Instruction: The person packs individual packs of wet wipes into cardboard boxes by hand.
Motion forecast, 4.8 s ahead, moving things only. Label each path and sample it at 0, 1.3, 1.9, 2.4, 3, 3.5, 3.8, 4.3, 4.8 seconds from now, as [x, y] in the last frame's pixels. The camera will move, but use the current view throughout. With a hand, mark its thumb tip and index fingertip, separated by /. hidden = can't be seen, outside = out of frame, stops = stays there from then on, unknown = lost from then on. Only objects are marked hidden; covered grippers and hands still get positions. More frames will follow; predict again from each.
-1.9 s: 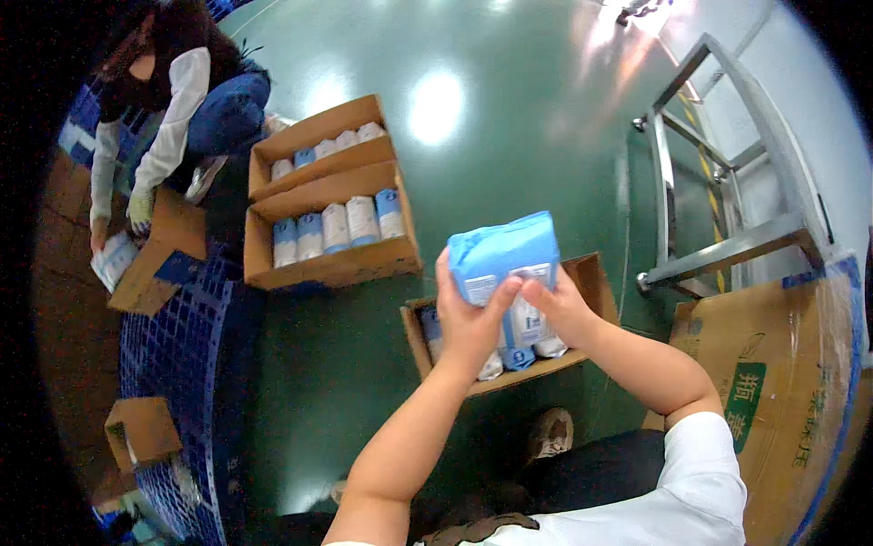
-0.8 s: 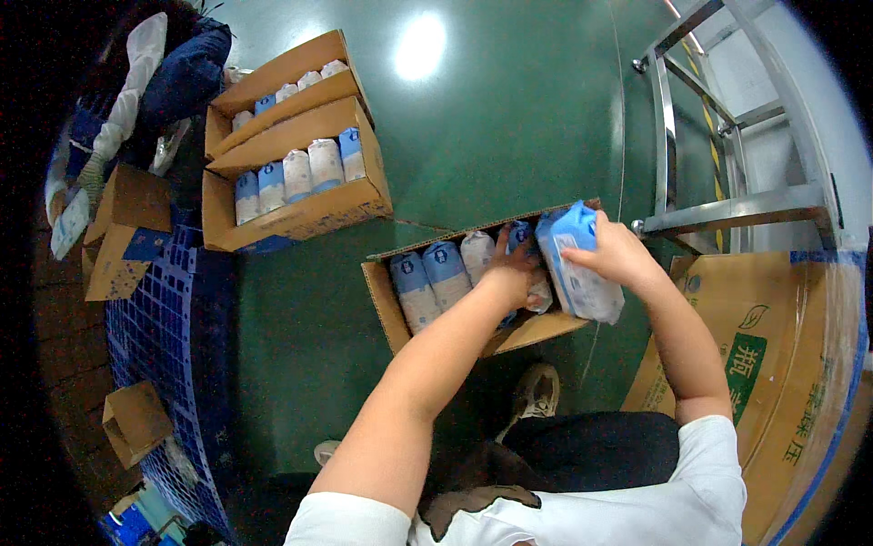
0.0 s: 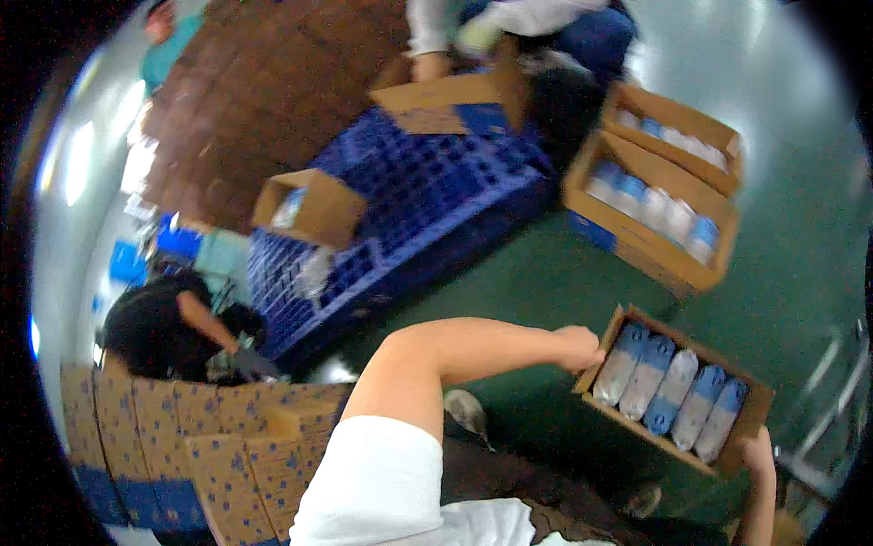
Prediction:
open cardboard box of wipes: [672, 392] [325, 222] stops
open cardboard box of wipes: [651, 218] [655, 211] [663, 253] [677, 248] [677, 248] [677, 248] [677, 248] [657, 277] [659, 271]
blue and white wipes pack: [603, 183] [603, 183] [604, 268] [609, 262] [658, 228] [665, 240] [660, 237] [623, 255] [619, 243]
left hand: [595, 361]/[575, 365] [353, 248]/[345, 228] [607, 247]/[603, 241] [605, 248]/[604, 247] [652, 212]/[635, 204] [658, 201]/[661, 223] [656, 199]/[654, 220] [584, 247]/[581, 247] [591, 244]/[585, 236]
right hand: [739, 433]/[738, 431] [684, 275]/[689, 252] [682, 319]/[681, 302] [628, 283]/[632, 273] [667, 229]/[665, 216] [675, 213]/[669, 225] [671, 209]/[664, 221] [621, 263]/[640, 242] [617, 276]/[627, 260]

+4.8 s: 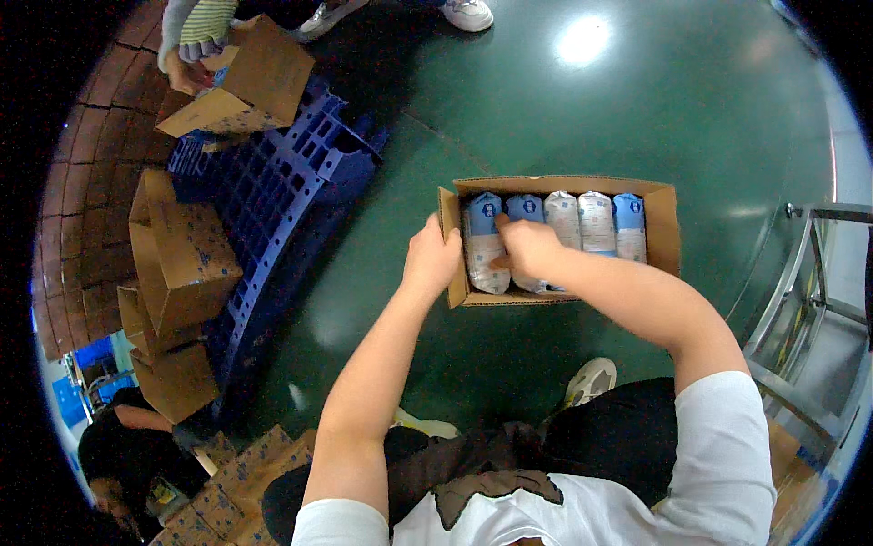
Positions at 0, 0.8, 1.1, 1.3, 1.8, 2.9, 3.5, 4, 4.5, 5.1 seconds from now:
blue and white wipes pack: [527, 239] [564, 235] [582, 213] [571, 212] [554, 242] [544, 230] stops
blue and white wipes pack: [563, 229] hidden hidden hidden hidden [561, 242] [604, 201] [603, 208] [600, 236] [563, 245]
left hand: [452, 230]/[442, 216] [537, 201]/[527, 188] [568, 175]/[533, 177] [553, 157]/[537, 176] [506, 259]/[504, 239] [513, 273]/[523, 245] [583, 199]/[546, 175] [561, 177]/[554, 183] [526, 282]/[530, 258] [527, 298]/[520, 257]
right hand: [499, 256]/[510, 228] [615, 204]/[613, 196] [595, 181]/[588, 173] [582, 168]/[575, 173] [565, 245]/[551, 212] [558, 232]/[566, 231] [609, 209]/[605, 173] [602, 218]/[599, 189] [589, 228]/[582, 209] [560, 266]/[574, 240]

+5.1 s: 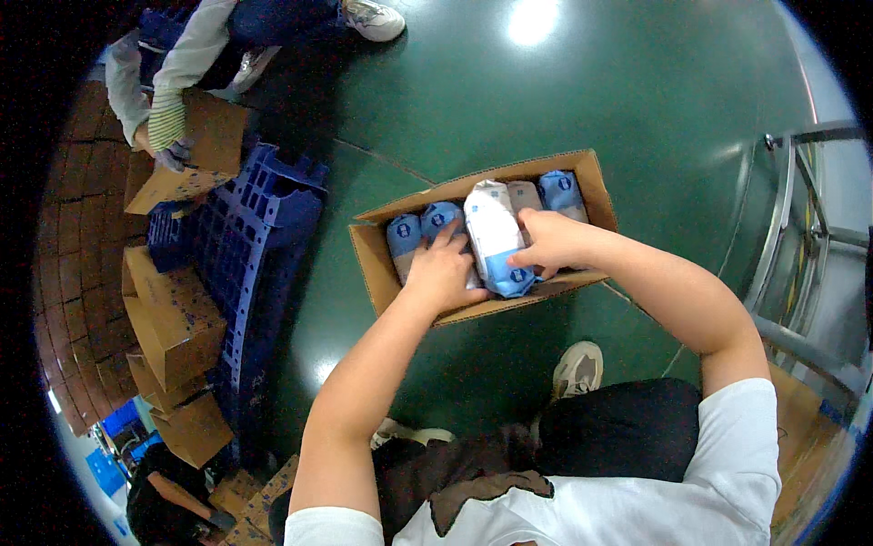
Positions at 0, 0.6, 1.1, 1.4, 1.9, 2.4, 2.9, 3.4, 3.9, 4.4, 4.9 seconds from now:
blue and white wipes pack: [528, 218] [528, 218] [537, 232] [546, 236] [630, 180] [580, 96] [583, 249] [556, 238] [514, 257] stops
blue and white wipes pack: [563, 201] [563, 201] [563, 201] [563, 201] [563, 201] [563, 201] [563, 201] [563, 201] [573, 231] [529, 255] [562, 222]
left hand: [483, 297]/[471, 256] [476, 264]/[475, 238] [497, 268]/[488, 198] [489, 276]/[482, 207] [539, 148]/[495, 132] [525, 40]/[491, 65] [514, 265]/[526, 232] [513, 245]/[512, 230] [507, 254]/[520, 205] [560, 189]/[551, 146] [512, 303]/[492, 168]
right hand: [507, 259]/[522, 226] [483, 213]/[499, 203] [519, 205]/[533, 195] [539, 216]/[556, 215] [582, 131]/[567, 118] [542, 55]/[536, 62] [554, 246]/[544, 182] [548, 259]/[542, 241] [556, 199]/[554, 199] [633, 183]/[628, 163] [573, 183]/[542, 139]

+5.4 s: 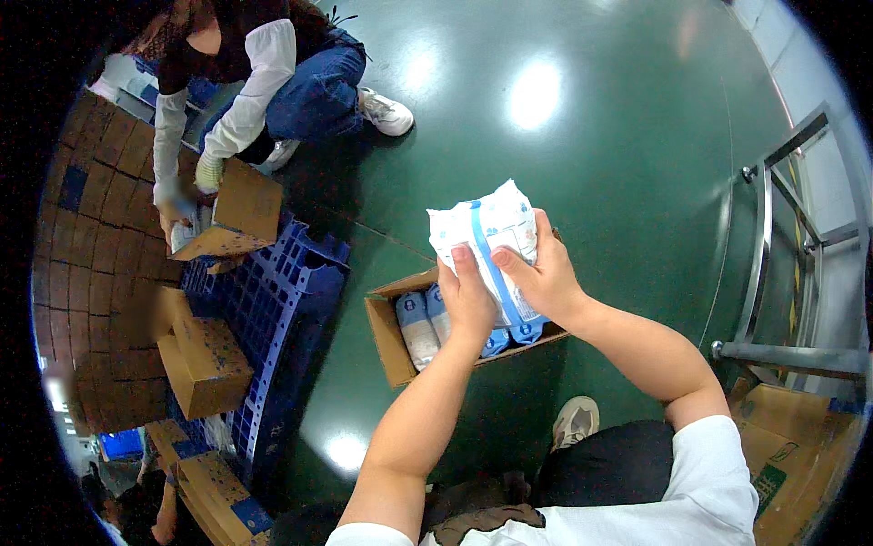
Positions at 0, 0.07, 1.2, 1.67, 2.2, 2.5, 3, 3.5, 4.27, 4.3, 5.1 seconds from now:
open cardboard box of wipes: [464, 321] [464, 321] [464, 321] [486, 321] [250, 395] [188, 379] [195, 363] [175, 401] stops
blue and white wipes pack: [491, 257] [493, 257] [554, 278] [574, 295] [574, 295] [574, 295] [574, 295] hidden hidden hidden hidden
left hand: [455, 243]/[464, 227] [460, 244]/[465, 228] [534, 330]/[534, 306] [415, 364]/[410, 365] [270, 437]/[278, 445] [273, 419]/[286, 417] [225, 415]/[231, 409] [234, 457]/[225, 455] unknown
right hand: [495, 252]/[514, 220] [499, 253]/[516, 221] [559, 312]/[555, 303] [591, 285]/[594, 287] [320, 291]/[327, 285] [192, 265]/[191, 237] [219, 318]/[230, 311] [265, 412]/[258, 405] outside outside unknown

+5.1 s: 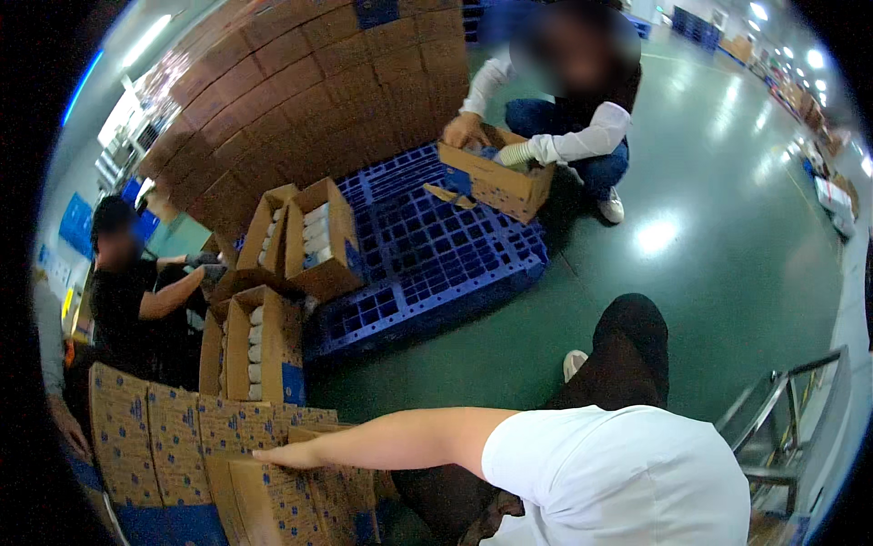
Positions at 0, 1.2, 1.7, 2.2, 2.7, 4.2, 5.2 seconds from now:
cardboard box of wipes with end flaps: hidden [436, 230] [436, 230] [436, 230] [436, 230] [442, 217] [489, 378]
left hand: [268, 481]/[283, 456] outside/[258, 527] outside/[287, 545] outside/[291, 535] outside [399, 496]/[389, 496] [463, 433]/[448, 427]

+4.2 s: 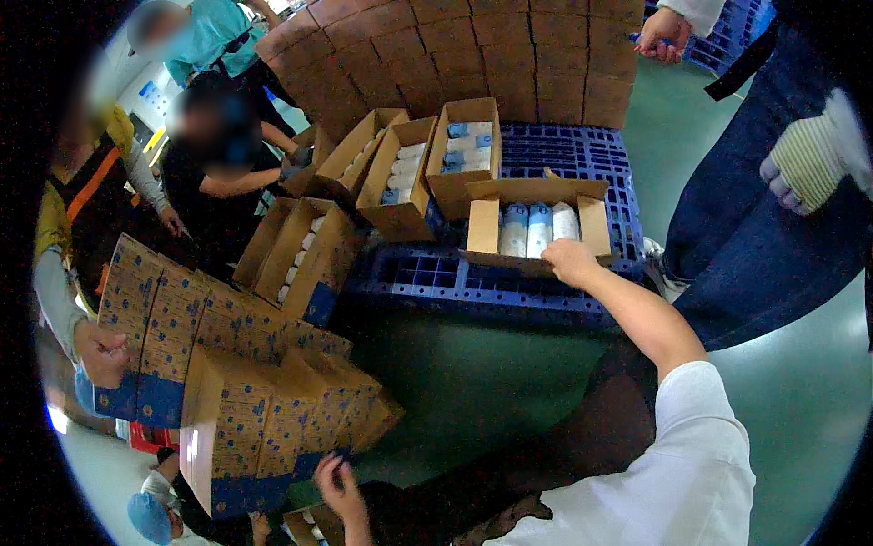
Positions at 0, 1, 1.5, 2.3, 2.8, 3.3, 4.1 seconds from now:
cardboard box of wipes with end flaps: [537, 228] [499, 409] [480, 413] [380, 442] [380, 442] [380, 442] [502, 429]
blue and white wipes pack: [513, 231] [513, 231] [453, 428] [446, 429] [445, 430] [468, 430] [473, 454]
left hand: [347, 466]/[340, 461] [452, 433]/[445, 418] [457, 410]/[452, 411] [411, 411]/[429, 403] [456, 420]/[451, 405] [475, 419]/[472, 412] [479, 472]/[480, 478]
right hand: [555, 267]/[551, 262] [481, 430]/[492, 425] [468, 421]/[480, 418] [458, 402]/[468, 399] [466, 421]/[493, 403] [491, 412]/[508, 401] [485, 456]/[497, 443]

